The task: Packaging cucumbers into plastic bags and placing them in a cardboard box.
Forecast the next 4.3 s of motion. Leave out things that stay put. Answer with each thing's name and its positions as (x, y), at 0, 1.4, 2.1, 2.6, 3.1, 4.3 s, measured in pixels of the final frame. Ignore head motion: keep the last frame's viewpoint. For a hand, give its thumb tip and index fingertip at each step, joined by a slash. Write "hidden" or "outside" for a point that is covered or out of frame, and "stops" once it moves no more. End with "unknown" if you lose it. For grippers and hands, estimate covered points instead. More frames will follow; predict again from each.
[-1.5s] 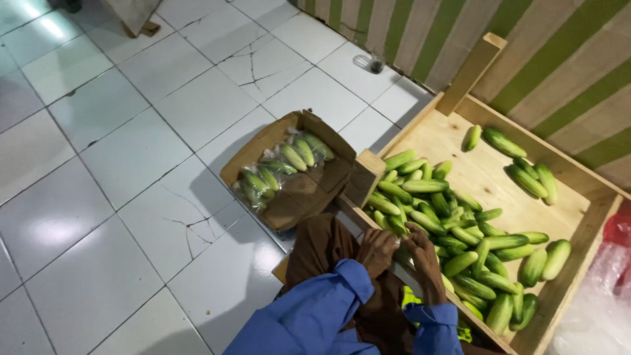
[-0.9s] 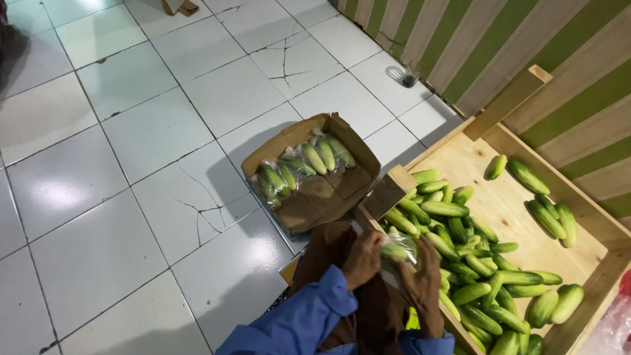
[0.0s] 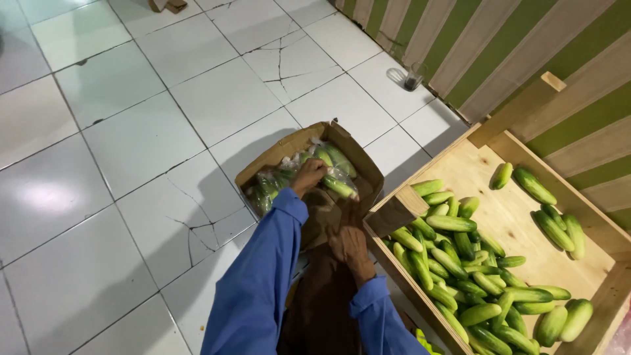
bagged cucumber: (338, 185) (356, 185) stops
left hand: (327, 167)/(329, 168) (346, 166)/(345, 173) (346, 192)/(349, 180) (355, 222)/(351, 221) (407, 281)/(412, 264) (435, 259)/(447, 250)
right hand: (323, 229)/(343, 200) (325, 221)/(335, 224) (326, 229)/(336, 235) (346, 248)/(355, 237) (398, 286)/(413, 263) (452, 262)/(453, 247)

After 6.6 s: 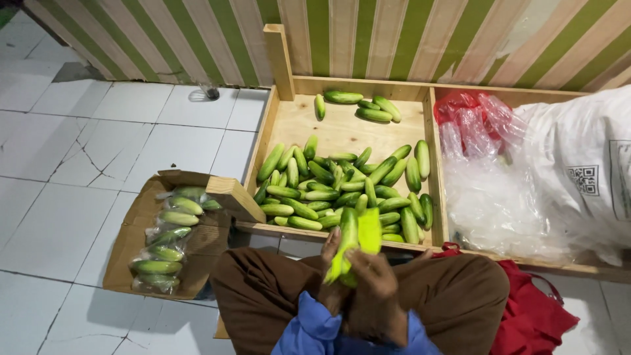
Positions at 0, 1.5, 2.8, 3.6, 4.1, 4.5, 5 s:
neon yellow cloth: (363, 240) (364, 259) (355, 269) (375, 275) stops
green cucumber: (348, 235) (356, 270) (340, 237) (398, 210) (424, 200) (424, 205) (420, 210)
clear plastic bag: hidden hidden hidden hidden hidden (495, 201) (442, 205)
left hand: (337, 231)/(348, 231) (346, 247)/(353, 233) (339, 234)/(352, 232) (399, 197)/(400, 201) (429, 187)/(427, 195) (427, 193)/(432, 202) (414, 195)/(425, 200)
right hand: (358, 264)/(352, 253) (376, 246)/(373, 235) (354, 258)/(353, 261) (432, 211)/(435, 203) (462, 196)/(459, 193) (482, 195)/(482, 190) (465, 235)/(476, 234)

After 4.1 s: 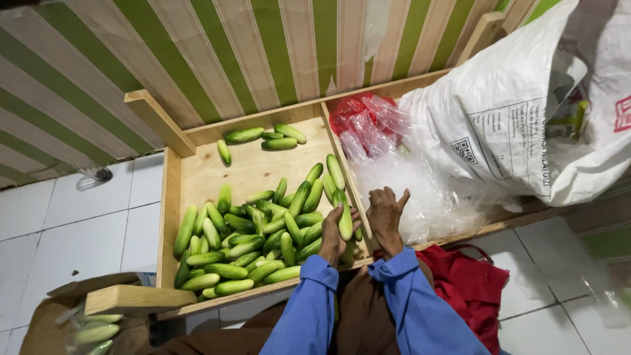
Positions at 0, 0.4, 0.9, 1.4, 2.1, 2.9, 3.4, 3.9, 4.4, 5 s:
green cucumber: (343, 215) (346, 219) (334, 232) (268, 260) (250, 266) (283, 239) (268, 245) (267, 249) (269, 249) (274, 248)
clear plastic bag: hidden (397, 199) (352, 220) (303, 242) (242, 244) (251, 274) (238, 271) (242, 271) (248, 280) (253, 276)
left hand: (342, 202)/(346, 207) (343, 208)/(353, 212) (323, 220)/(336, 220) (251, 252)/(276, 239) (246, 266)/(253, 257) (243, 268)/(243, 262) (242, 270)/(232, 262) (252, 273)/(238, 255) (233, 271)/(235, 264) (240, 268)/(237, 264)
right hand: (373, 199)/(370, 198) (384, 197)/(383, 192) (380, 242)/(389, 238) (341, 266)/(344, 260) (253, 285)/(258, 265) (262, 265)/(273, 239) (251, 269)/(258, 255) (242, 279)/(258, 255) (250, 276)/(259, 261) (256, 266)/(269, 255)

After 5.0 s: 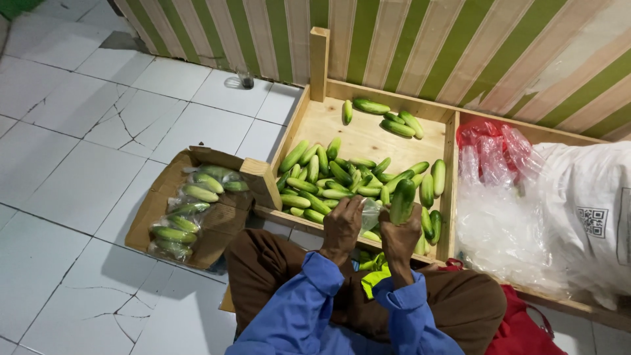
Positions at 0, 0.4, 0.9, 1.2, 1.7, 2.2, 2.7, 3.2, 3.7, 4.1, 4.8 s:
green cucumber: (402, 202) (419, 204) (398, 205) (389, 207) (381, 211) (369, 215) (363, 217) (360, 219) (370, 216) stops
left hand: (363, 203)/(362, 199) (366, 197)/(361, 199) (367, 192)/(368, 190) (374, 190)/(376, 189) (376, 198)/(378, 194) (371, 195)/(373, 193) (365, 188)/(366, 187) (363, 196)/(365, 192) (365, 197)/(372, 196) (363, 199)/(365, 198) (374, 200)/(368, 195)
right hand: (379, 208)/(394, 206) (415, 200)/(420, 193) (383, 209)/(407, 189) (380, 215)/(398, 194) (379, 221)/(387, 202) (375, 217)/(375, 206) (383, 209)/(383, 208) (384, 208)/(387, 206) (388, 210)/(397, 195) (385, 205)/(387, 201) (381, 204)/(383, 199)

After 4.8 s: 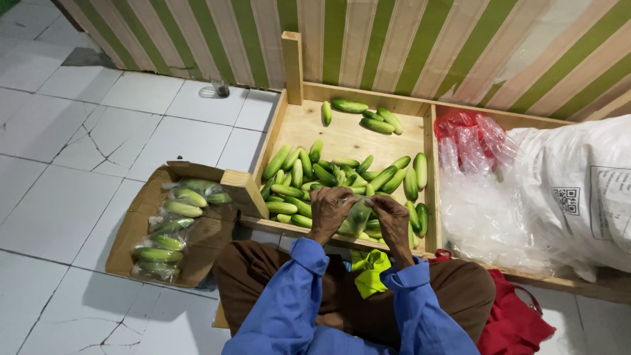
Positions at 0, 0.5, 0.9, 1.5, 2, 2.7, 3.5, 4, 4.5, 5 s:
green cucumber: (356, 219) (352, 220) (351, 225) (359, 229) (361, 229) (347, 248) (338, 251) (344, 242) (340, 240) (359, 212)
clear plastic bag: (357, 215) (353, 217) (351, 220) (359, 224) (362, 224) (350, 244) (341, 247) (346, 238) (341, 238) (359, 209)
left hand: (359, 199)/(352, 195) (364, 202)/(358, 200) (359, 210)/(358, 203) (363, 207)/(366, 205) (367, 209)/(372, 206) (366, 224)/(368, 210) (361, 228)/(363, 221) (358, 219)/(357, 216) (362, 220)/(363, 215) (345, 205)/(366, 215)
right hand: (366, 203)/(368, 198) (362, 210)/(367, 189) (361, 208)/(366, 203) (370, 209)/(373, 205) (371, 212)/(377, 206) (364, 229)/(372, 210) (361, 229)/(359, 213) (389, 217)/(388, 207) (365, 218)/(369, 211) (363, 197)/(369, 193)

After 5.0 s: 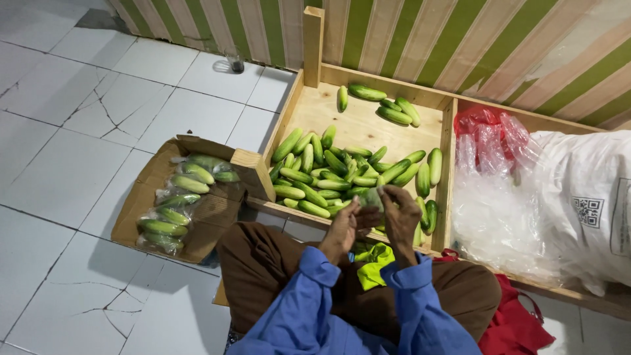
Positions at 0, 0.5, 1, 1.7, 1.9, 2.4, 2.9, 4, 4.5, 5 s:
green cucumber: (370, 204) (364, 226) (353, 212) (348, 212) (345, 210) (339, 210) (344, 209) (333, 225) (318, 221) (241, 206)
clear plastic bag: (370, 201) (364, 223) (355, 209) (350, 210) (347, 205) (340, 205) (345, 204) (333, 220) (318, 216) (238, 204)
left hand: (356, 195)/(376, 207) (362, 218)/(368, 220) (359, 210)/(361, 210) (345, 206)/(356, 199) (344, 201)/(346, 192) (341, 198)/(340, 192) (342, 201)/(343, 190) (328, 205)/(331, 210) (323, 214)/(315, 208) (230, 203)/(231, 203)
right hand: (377, 189)/(383, 186) (366, 231)/(367, 228) (360, 227)/(361, 225) (354, 206)/(353, 203) (354, 200)/(353, 197) (345, 201)/(343, 193) (348, 197)/(350, 193) (334, 210)/(335, 208) (320, 208)/(319, 208) (247, 214)/(253, 182)

